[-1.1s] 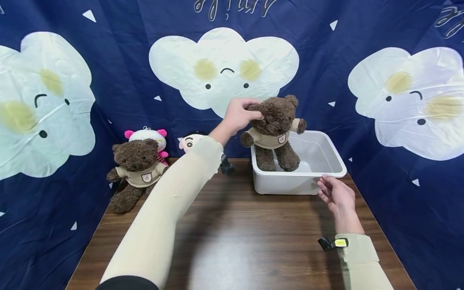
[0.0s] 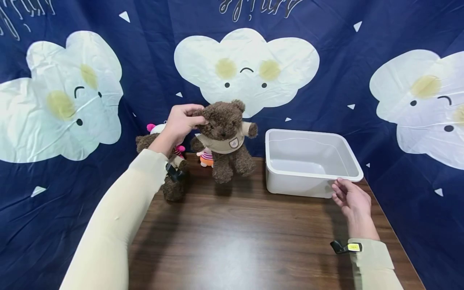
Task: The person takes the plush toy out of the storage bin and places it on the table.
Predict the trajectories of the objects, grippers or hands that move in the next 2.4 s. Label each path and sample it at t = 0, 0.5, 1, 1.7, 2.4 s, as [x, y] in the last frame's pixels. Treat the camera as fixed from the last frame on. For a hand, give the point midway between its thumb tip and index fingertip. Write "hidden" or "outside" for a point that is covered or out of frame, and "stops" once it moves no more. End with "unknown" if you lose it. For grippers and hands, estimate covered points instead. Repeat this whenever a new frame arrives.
brown teddy bear in beige shirt: [225, 140] [208, 162] [207, 167] stops
left hand: [200, 115] [186, 138] [186, 147] [195, 142] [193, 139]

